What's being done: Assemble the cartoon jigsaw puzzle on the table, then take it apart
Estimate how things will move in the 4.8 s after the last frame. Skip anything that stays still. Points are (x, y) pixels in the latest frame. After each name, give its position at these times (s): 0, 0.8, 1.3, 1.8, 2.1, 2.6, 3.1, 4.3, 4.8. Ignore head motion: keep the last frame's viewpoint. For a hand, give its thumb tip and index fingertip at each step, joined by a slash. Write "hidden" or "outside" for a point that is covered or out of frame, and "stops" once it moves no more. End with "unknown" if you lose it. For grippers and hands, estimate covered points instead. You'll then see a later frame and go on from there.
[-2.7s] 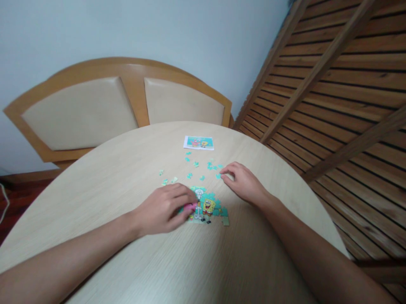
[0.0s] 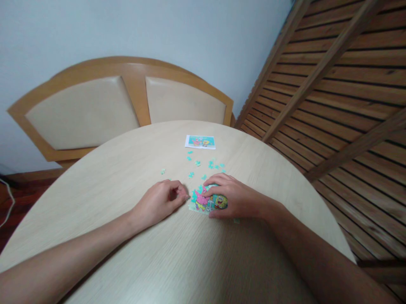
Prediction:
turquoise puzzle piece: (198, 163) (198, 163) (198, 163) (198, 163) (198, 163) (198, 163) (197, 165) (198, 168) (194, 171)
left hand: (188, 196)/(185, 200) (189, 201)/(189, 206) (188, 200)/(187, 206) (187, 202)/(185, 208) (192, 196)/(196, 187) (190, 185)/(189, 177) (189, 185)/(189, 177) (190, 186)/(189, 177) (188, 189)/(191, 179)
right hand: (210, 218)/(202, 199) (210, 217)/(203, 198) (210, 218)/(202, 200) (210, 219)/(202, 200) (209, 221)/(199, 202) (201, 184)/(198, 173) (198, 165)/(196, 164) (200, 169)/(200, 166) (196, 172)/(197, 170)

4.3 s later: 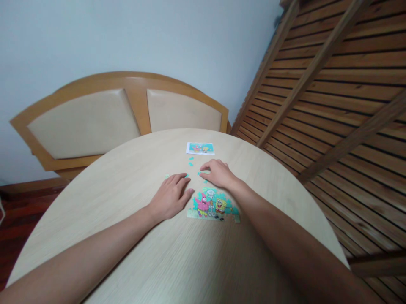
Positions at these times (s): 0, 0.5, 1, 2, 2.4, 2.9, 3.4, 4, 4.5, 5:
turquoise puzzle piece: (199, 173) (196, 176) (213, 184) (206, 194) (199, 196) (193, 201) (191, 204) (191, 205) (191, 205) hidden
left hand: (193, 189)/(191, 182) (192, 192)/(194, 183) (198, 218)/(208, 212) (200, 198)/(202, 197) (197, 198)/(201, 196) (194, 197)/(193, 202) (191, 202)/(192, 207) (190, 202)/(192, 206) (190, 203)/(190, 207) (193, 203)/(198, 197)
right hand: (201, 173)/(201, 171) (197, 176)/(198, 175) (215, 184)/(212, 183) (206, 201)/(205, 185) (204, 199)/(201, 187) (210, 218)/(201, 210) (212, 217)/(203, 211) stops

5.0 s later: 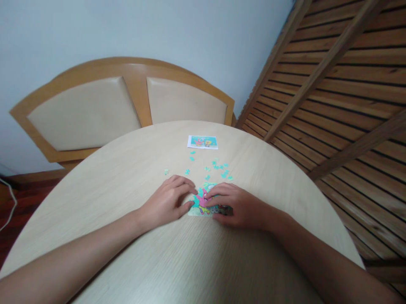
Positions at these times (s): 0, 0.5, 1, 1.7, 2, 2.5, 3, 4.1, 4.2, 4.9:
partly assembled cartoon jigsaw puzzle: (213, 201) (216, 203) (218, 203) (219, 203) (219, 203) (219, 204) (214, 206) (212, 209) stops
turquoise puzzle piece: (187, 171) (187, 171) (187, 171) (187, 171) (186, 175) (185, 181) (186, 183) (192, 187) (192, 187) (194, 197)
turquoise puzzle piece: (193, 153) (193, 153) (193, 153) (192, 154) (192, 162) stops
turquoise puzzle piece: (192, 159) (192, 159) (192, 159) (192, 160) (192, 169) (195, 172) stops
left hand: (193, 201)/(198, 195) (196, 206)/(202, 189) (198, 199)/(199, 188) (181, 185)/(184, 169) (182, 185)/(190, 173) (184, 182)/(188, 181) (187, 185)/(191, 180) (191, 187)/(193, 188) (190, 186)/(194, 187) (197, 196)/(198, 199)
right hand: (213, 215)/(203, 207) (210, 195)/(206, 181) (205, 195)/(201, 181) (194, 163)/(189, 155) (194, 170)/(189, 167) (219, 207)/(212, 180) (215, 214)/(208, 188) (214, 219)/(207, 190) stops

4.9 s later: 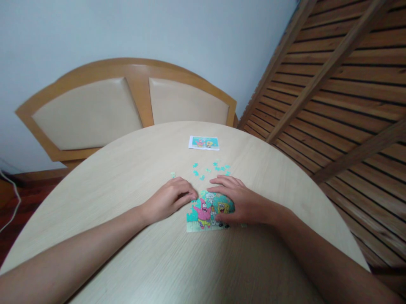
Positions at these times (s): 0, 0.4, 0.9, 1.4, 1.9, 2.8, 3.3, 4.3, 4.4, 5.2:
turquoise puzzle piece: (203, 177) (203, 177) (203, 177) (203, 177) (203, 177) (203, 177) (203, 177) (194, 186) (192, 186) (190, 188)
light turquoise puzzle piece: (208, 170) (208, 170) (208, 170) (208, 170) (208, 170) (208, 170) (208, 170) (213, 179) (214, 179) (216, 184)
left hand: (197, 198)/(198, 201) (196, 197)/(198, 196) (198, 202)/(201, 192) (198, 200)/(199, 188) (199, 200)/(201, 192) (197, 207)/(197, 203) (193, 218)/(201, 210) (192, 192)/(196, 187) stops
right hand: (215, 222)/(206, 192) (215, 222)/(207, 192) (215, 223)/(206, 193) (215, 224)/(206, 193) (215, 223)/(205, 193) (215, 224)/(207, 193) (231, 179)/(228, 172) (217, 189)/(210, 182) (218, 187)/(210, 181) (217, 184)/(217, 183)

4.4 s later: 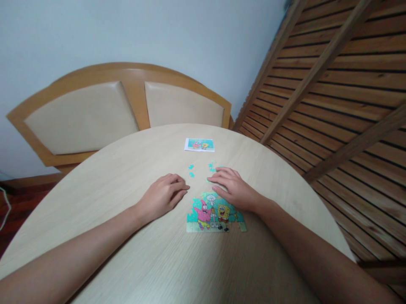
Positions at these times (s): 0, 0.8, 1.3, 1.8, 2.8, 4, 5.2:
light turquoise puzzle piece: (209, 180) (211, 184) (214, 182) (216, 187) (217, 193) hidden hidden
green and yellow puzzle piece: (168, 184) (168, 184) (168, 184) (168, 184) (168, 184) hidden (177, 187)
left hand: (186, 191)/(190, 190) (186, 191)/(189, 187) (197, 224)/(210, 209) (196, 232)/(210, 218) (195, 230)/(210, 219) (180, 188)/(181, 185) (173, 188)/(174, 188)
right hand: (213, 188)/(206, 182) (212, 185)/(212, 184) (215, 184)/(214, 181) (216, 185)/(216, 185) (219, 193)/(218, 194) (217, 196)/(218, 197) (216, 200)/(217, 199)

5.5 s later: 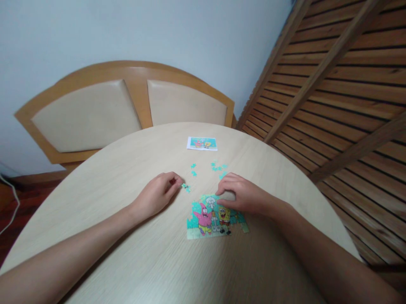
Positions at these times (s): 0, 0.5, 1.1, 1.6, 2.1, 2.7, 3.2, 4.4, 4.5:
green and yellow puzzle piece: (185, 186) (196, 197) (200, 200) (201, 200) (200, 199) hidden hidden hidden hidden
left hand: (181, 183)/(181, 186) (195, 191)/(197, 195) (199, 196)/(203, 200) (199, 198)/(206, 199) (198, 195)/(200, 197) (187, 189)/(191, 183) (188, 191)/(192, 185) (190, 195)/(193, 192) (193, 201)/(196, 193)
right hand: (218, 202)/(219, 199) (214, 213)/(210, 199) (208, 221)/(203, 203) (208, 220)/(204, 205) (210, 220)/(199, 204) (211, 218)/(199, 204) (211, 218)/(200, 204) (230, 183)/(230, 182) (230, 182)/(228, 182)

